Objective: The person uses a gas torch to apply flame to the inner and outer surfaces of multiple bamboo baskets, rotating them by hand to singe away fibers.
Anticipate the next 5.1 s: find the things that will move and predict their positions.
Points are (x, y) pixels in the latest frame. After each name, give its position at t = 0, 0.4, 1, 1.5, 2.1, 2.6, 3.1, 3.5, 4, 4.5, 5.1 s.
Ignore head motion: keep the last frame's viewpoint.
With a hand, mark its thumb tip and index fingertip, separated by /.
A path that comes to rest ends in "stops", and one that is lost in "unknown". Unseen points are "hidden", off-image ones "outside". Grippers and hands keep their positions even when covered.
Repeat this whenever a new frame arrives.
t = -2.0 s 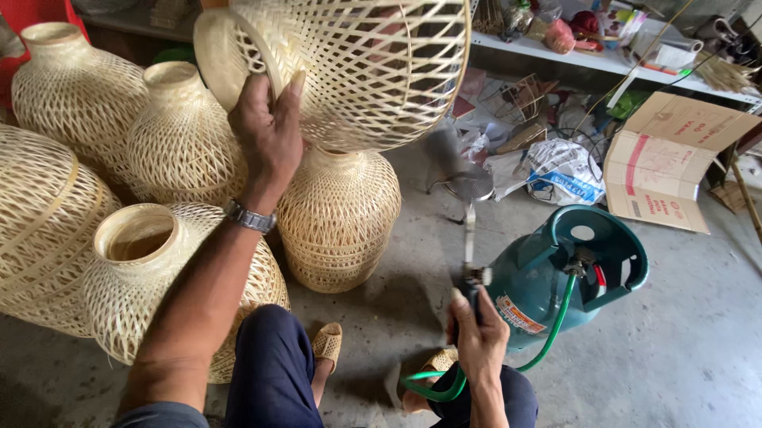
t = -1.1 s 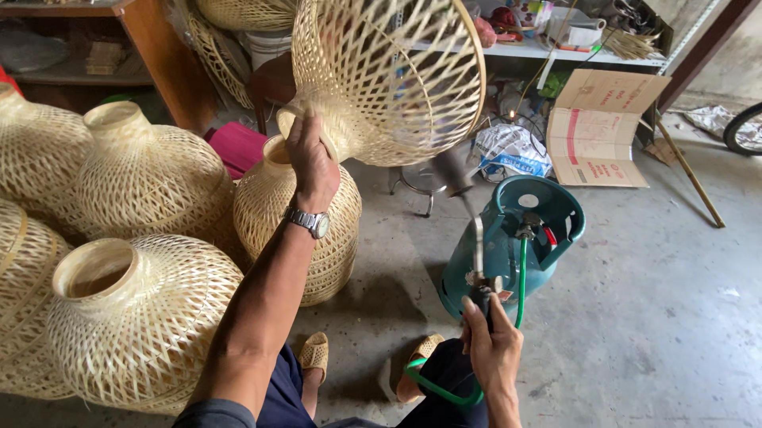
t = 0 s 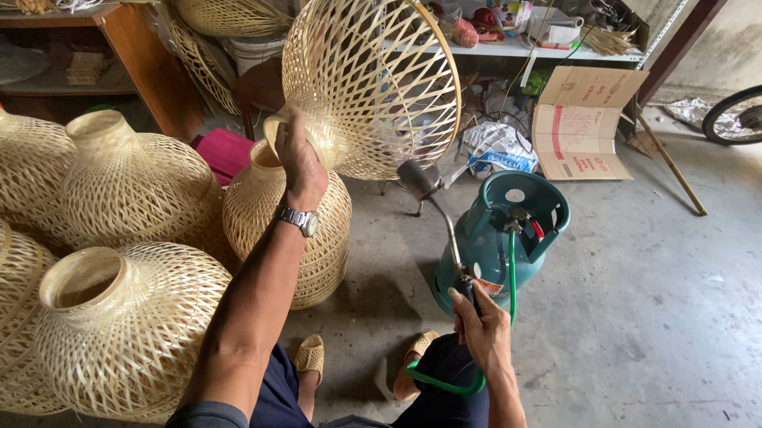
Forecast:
woven bamboo basket: (363, 89) (358, 88) (352, 89) (341, 82) (325, 81) (322, 84) (327, 85) (326, 85) (322, 81) (336, 77) (332, 81)
gas torch with green hose: (452, 241) (475, 232) (466, 234) (439, 234) (444, 228) (417, 232) (438, 218) (432, 221) (453, 212) (439, 207) (461, 210)
left hand: (293, 112)/(307, 109) (289, 114)/(291, 100) (296, 114)/(299, 114) (284, 114)/(292, 108) (272, 117)/(279, 117) (263, 115)/(266, 115) (255, 122)/(256, 111) (255, 124)/(262, 111) (294, 131)/(299, 127) (328, 143)/(317, 160) (306, 153)/(308, 145)
right hand: (455, 294)/(455, 287) (464, 288)/(461, 285) (460, 286)/(458, 286) (442, 288)/(443, 279) (441, 279)/(440, 277) (427, 286)/(429, 280) (437, 277)/(438, 270) (438, 282)/(439, 292) (448, 267)/(447, 282) (443, 271)/(442, 270) (472, 278)/(475, 259)

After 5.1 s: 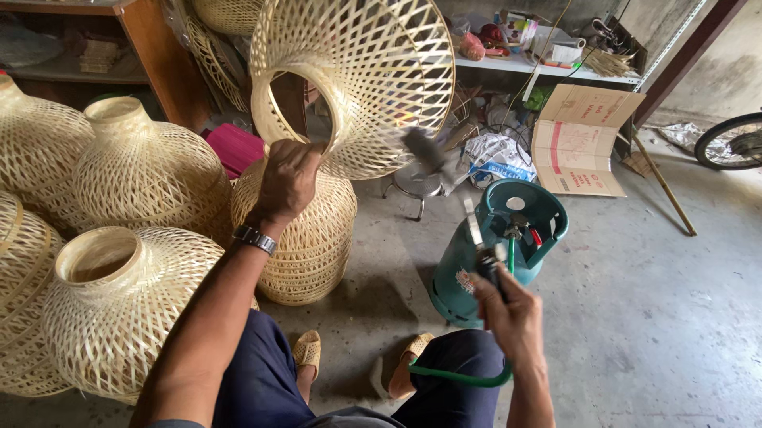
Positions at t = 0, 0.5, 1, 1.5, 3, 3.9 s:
woven bamboo basket: (349, 86) (354, 99) (340, 126) (329, 163) (350, 208) (378, 238)
gas torch with green hose: (468, 214) (498, 199) (532, 200) (497, 169) (489, 169) (496, 191)
left hand: (320, 153)/(322, 146) (320, 159)/(318, 151) (239, 117)/(244, 101) (226, 152)/(235, 130) (298, 240)/(315, 227) (277, 250)/(264, 226)
right hand: (477, 280)/(479, 263) (505, 258)/(509, 251) (552, 271)/(545, 275) (518, 227)/(511, 222) (467, 235)/(474, 241) (490, 249)/(498, 249)

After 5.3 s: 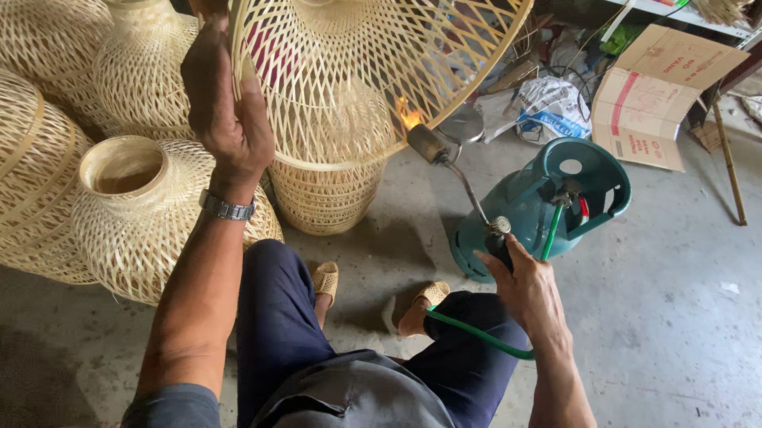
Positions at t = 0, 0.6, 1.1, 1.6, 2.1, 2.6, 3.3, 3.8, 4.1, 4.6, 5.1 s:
woven bamboo basket: (369, 65) (437, 80) (461, 92) (484, 104) (470, 97) (465, 75) (445, 89) (450, 94) (429, 86) (393, 84) (390, 89)
gas torch with green hose: (473, 199) (466, 193) (505, 164) (489, 154) (486, 172) (429, 202) (411, 150) (450, 137) (468, 123) (488, 123) (484, 130)
left hand: (249, 80)/(220, 48) (272, 80)/(254, 50) (308, 99)/(301, 70) (335, 109)/(327, 83) (327, 104)/(313, 75) (299, 75)/(284, 43) (283, 91)/(264, 51) (279, 91)/(261, 50) (274, 90)/(258, 52) (267, 95)/(252, 59) (270, 100)/(252, 65)
right hand: (483, 258)/(500, 246) (482, 250)/(498, 229) (499, 227)/(525, 207) (491, 232)/(510, 204) (488, 232)/(510, 209) (462, 265)/(475, 235) (444, 231)/(448, 212) (462, 216)/(465, 207) (469, 208)/(482, 182) (473, 199)/(476, 195) (458, 199)/(460, 195)

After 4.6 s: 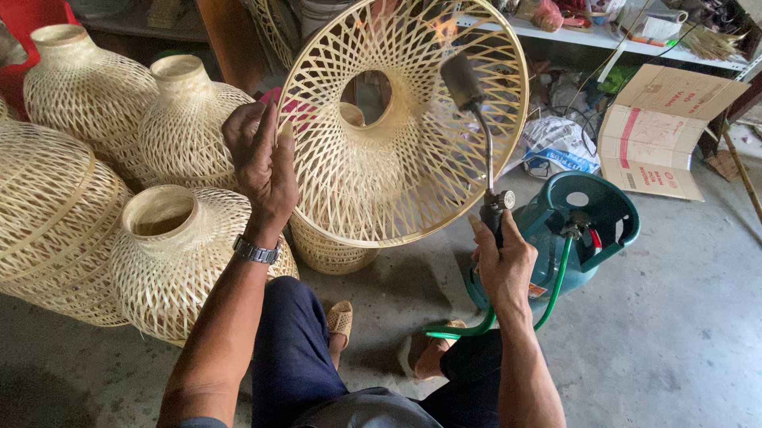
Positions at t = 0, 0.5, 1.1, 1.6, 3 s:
woven bamboo basket: (399, 121) (395, 125) (403, 127) (414, 130) (451, 279)
gas torch with green hose: (488, 152) (484, 158) (461, 191) (402, 176) (473, 197)
left hand: (288, 135)/(277, 105) (291, 139)/(277, 111) (301, 147)/(288, 122) (311, 152)/(301, 127) (428, 290)/(433, 260)
right hand: (478, 222)/(481, 218) (464, 223)/(466, 219) (454, 251)/(455, 240) (417, 241)/(423, 221) (471, 256)/(461, 259)

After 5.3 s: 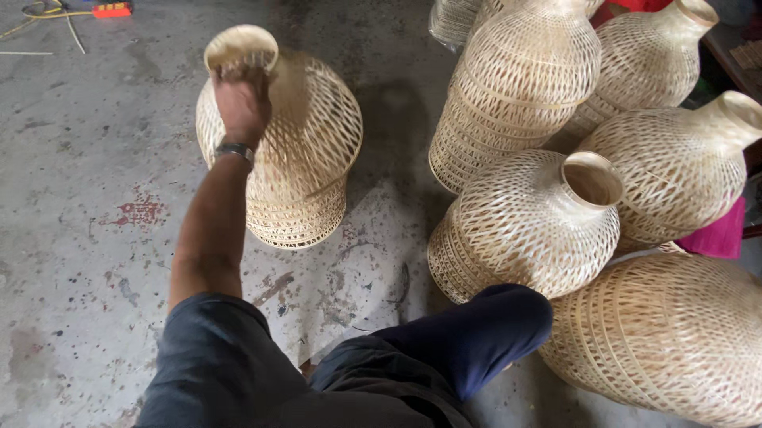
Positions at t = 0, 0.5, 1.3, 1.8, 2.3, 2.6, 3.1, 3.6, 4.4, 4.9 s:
woven bamboo basket: (283, 119) (275, 133) (321, 189) hidden hidden hidden hidden hidden hidden hidden
left hand: (270, 70)/(264, 70) (273, 101)/(272, 97) (462, 230)/(467, 207) (584, 359)/(611, 351) (579, 364)/(605, 350) stops

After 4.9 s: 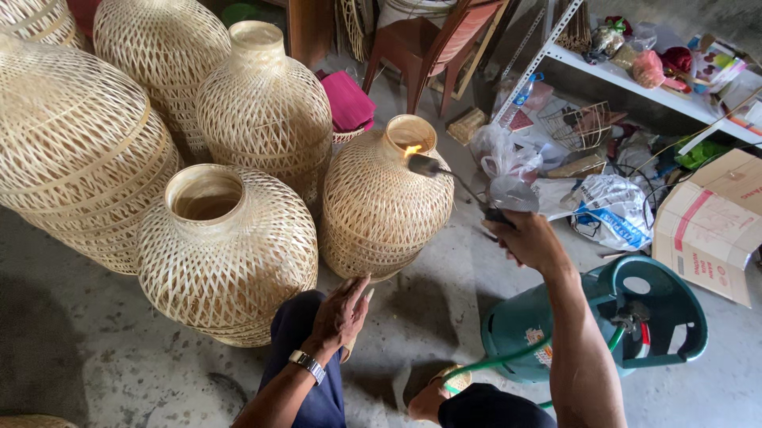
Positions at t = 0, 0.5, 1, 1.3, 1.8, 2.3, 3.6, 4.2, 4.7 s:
gas torch with green hose: (464, 185) (399, 114) (484, 117) (486, 188) (482, 246) (502, 265) (445, 253) (457, 251) (443, 251)
woven bamboo basket: (391, 181) (391, 181) (391, 181) (391, 181) (391, 181) (396, 169) (367, 87) (371, 80) (374, 82)
left hand: (366, 297)/(366, 272) (368, 299)/(367, 277) (365, 296)/(365, 276) (365, 283)/(365, 266) (410, 161)/(411, 134) (415, 158)/(405, 150) (318, 107)/(312, 114) (292, 106)/(298, 98) (297, 115)/(295, 105)
right hand: (489, 224)/(492, 232) (417, 115)/(434, 123) (492, 122)/(509, 132) (517, 216)/(519, 234) (483, 279)/(477, 295) (498, 298)/(490, 310) (450, 327)/(460, 299) (459, 321)/(467, 297) (446, 324)/(463, 296)

